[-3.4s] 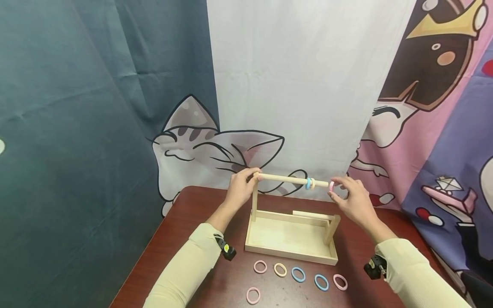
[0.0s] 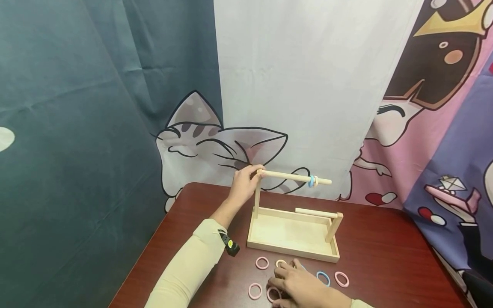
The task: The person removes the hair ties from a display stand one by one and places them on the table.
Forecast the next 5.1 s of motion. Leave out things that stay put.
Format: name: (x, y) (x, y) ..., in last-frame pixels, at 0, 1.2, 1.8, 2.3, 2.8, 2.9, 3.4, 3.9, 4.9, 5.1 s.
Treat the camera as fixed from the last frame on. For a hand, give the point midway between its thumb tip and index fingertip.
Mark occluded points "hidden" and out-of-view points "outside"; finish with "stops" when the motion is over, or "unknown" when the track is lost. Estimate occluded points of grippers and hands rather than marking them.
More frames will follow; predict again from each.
pale yellow hair tie: (317, 181) (317, 181) (316, 181) (319, 180) (328, 183) (329, 183) (332, 184) (342, 190) (338, 222) (336, 228)
right hand: (270, 297) (330, 195) (317, 184) (317, 182) (326, 184) (327, 185) (331, 186) (341, 191) (337, 225) (334, 231)

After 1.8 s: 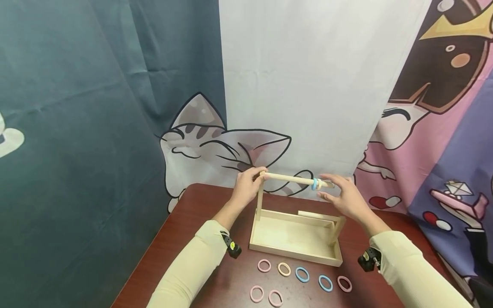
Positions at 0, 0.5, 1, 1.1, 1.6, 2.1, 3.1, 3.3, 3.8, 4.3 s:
pale yellow hair tie: (320, 184) (323, 183) (331, 186) (333, 186) (335, 187) (345, 193) (341, 225) (339, 232) (326, 250) (314, 272)
right hand: (320, 186) (320, 185) (329, 187) (331, 188) (334, 189) (344, 195) (340, 228) (337, 234) (325, 254) (311, 277)

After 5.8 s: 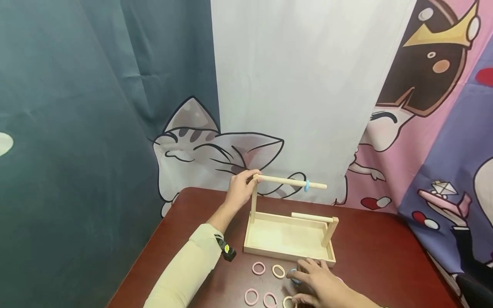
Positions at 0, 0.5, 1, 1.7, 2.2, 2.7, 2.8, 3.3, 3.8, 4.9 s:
blue hair tie: (307, 186) (307, 186) (307, 186) (307, 186) (307, 186) (308, 186) (309, 185) (314, 184) (327, 186) (332, 240)
right hand: (288, 289) (311, 229) (321, 212) (325, 191) (312, 188) (304, 186) (305, 185) (310, 184) (324, 187) (325, 241)

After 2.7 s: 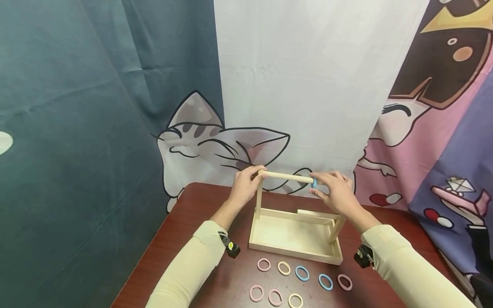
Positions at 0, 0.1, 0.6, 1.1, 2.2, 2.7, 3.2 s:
blue hair tie: (314, 183) (315, 182) (321, 181) (335, 184) (339, 239) (325, 272) (323, 299)
right hand: (311, 183) (311, 183) (317, 182) (331, 184) (332, 240) (317, 275) (314, 302)

